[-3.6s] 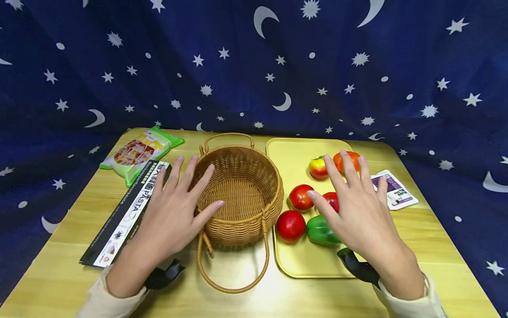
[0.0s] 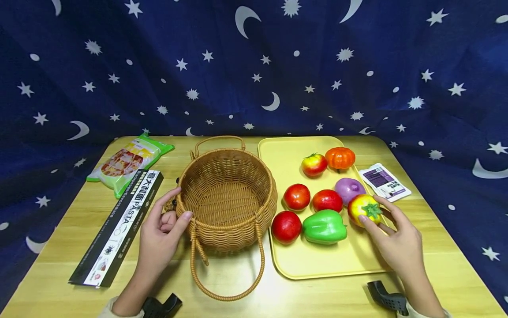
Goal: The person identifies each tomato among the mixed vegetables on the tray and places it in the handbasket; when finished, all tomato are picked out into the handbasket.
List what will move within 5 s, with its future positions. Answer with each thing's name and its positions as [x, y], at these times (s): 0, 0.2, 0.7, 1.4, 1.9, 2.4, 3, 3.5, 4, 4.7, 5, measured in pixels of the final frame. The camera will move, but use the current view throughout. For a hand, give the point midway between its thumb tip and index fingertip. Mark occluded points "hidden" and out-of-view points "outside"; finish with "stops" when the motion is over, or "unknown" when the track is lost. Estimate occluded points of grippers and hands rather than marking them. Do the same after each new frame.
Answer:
red and yellow tomato: [364, 211] [357, 208] [331, 190] [295, 177] [264, 167] [236, 147] [212, 161] [209, 174] [207, 178] [233, 184] [233, 184]
right hand: [375, 209] [366, 206] [338, 190] [302, 178] [268, 163] [240, 143] [213, 157] [208, 169] [206, 177] [204, 177] [225, 172]

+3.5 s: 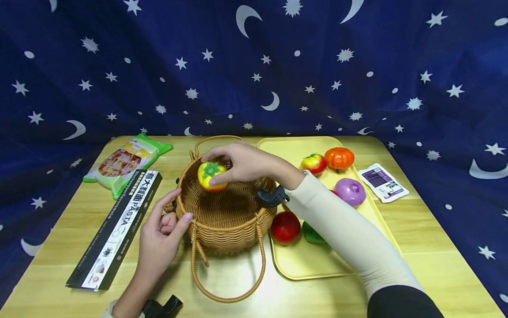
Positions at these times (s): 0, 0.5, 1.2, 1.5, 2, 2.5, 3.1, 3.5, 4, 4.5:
red and yellow tomato: [213, 176] [210, 180] [238, 185] stops
right hand: [209, 170] [207, 178] [204, 178] [227, 173] [307, 181] [342, 187] [343, 191] [336, 196] stops

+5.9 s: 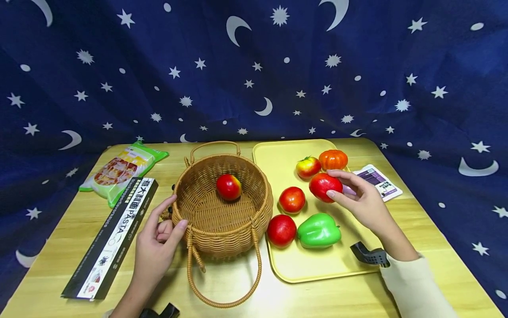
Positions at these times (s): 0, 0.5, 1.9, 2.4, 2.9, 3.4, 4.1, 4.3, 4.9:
red and yellow tomato: [325, 187] [316, 178] [252, 159] [224, 156] [209, 164] [210, 175] [238, 214] stops
right hand: [336, 184] [326, 175] [257, 154] [227, 150] [211, 158] [210, 170] [210, 177] [217, 168] [281, 178]

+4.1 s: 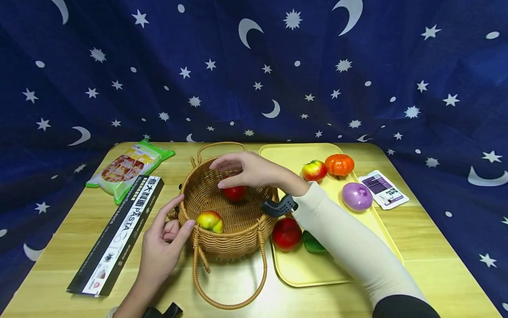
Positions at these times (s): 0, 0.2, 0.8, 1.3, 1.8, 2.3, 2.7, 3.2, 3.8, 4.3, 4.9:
red and yellow tomato: [287, 234] [287, 234] [287, 234] [287, 234] [287, 233] [288, 234] [288, 234] [291, 230] [297, 224] [305, 205] [298, 178]
green bell pepper: [314, 242] [314, 242] [314, 242] [314, 242] [334, 234] [342, 233] [338, 237] stops
right hand: [218, 178] [226, 169] [290, 181] [296, 209] [286, 226] [286, 234] [286, 234] [290, 230] [299, 220] [312, 196] [300, 168]

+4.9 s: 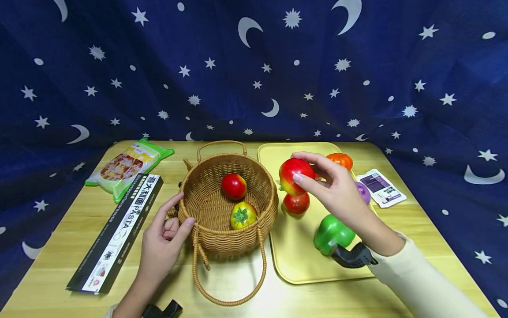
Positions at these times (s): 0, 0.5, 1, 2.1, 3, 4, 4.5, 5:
red and yellow tomato: [297, 176] [266, 161] [233, 155] [214, 185] [234, 224] stops
right hand: [299, 167] [267, 151] [229, 144] [209, 178] [292, 145] [300, 197] [300, 200] [302, 195]

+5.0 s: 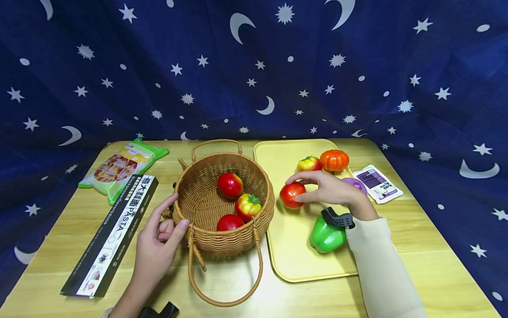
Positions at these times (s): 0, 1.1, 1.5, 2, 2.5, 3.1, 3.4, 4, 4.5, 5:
orange-red tomato: [293, 195] [298, 182] [294, 175] [270, 165] [237, 167] [209, 179] [204, 189] [206, 201] stops
right hand: [298, 193] [308, 179] [303, 171] [279, 160] [242, 161] [207, 176] [202, 186] [208, 178] [268, 148] [312, 150]

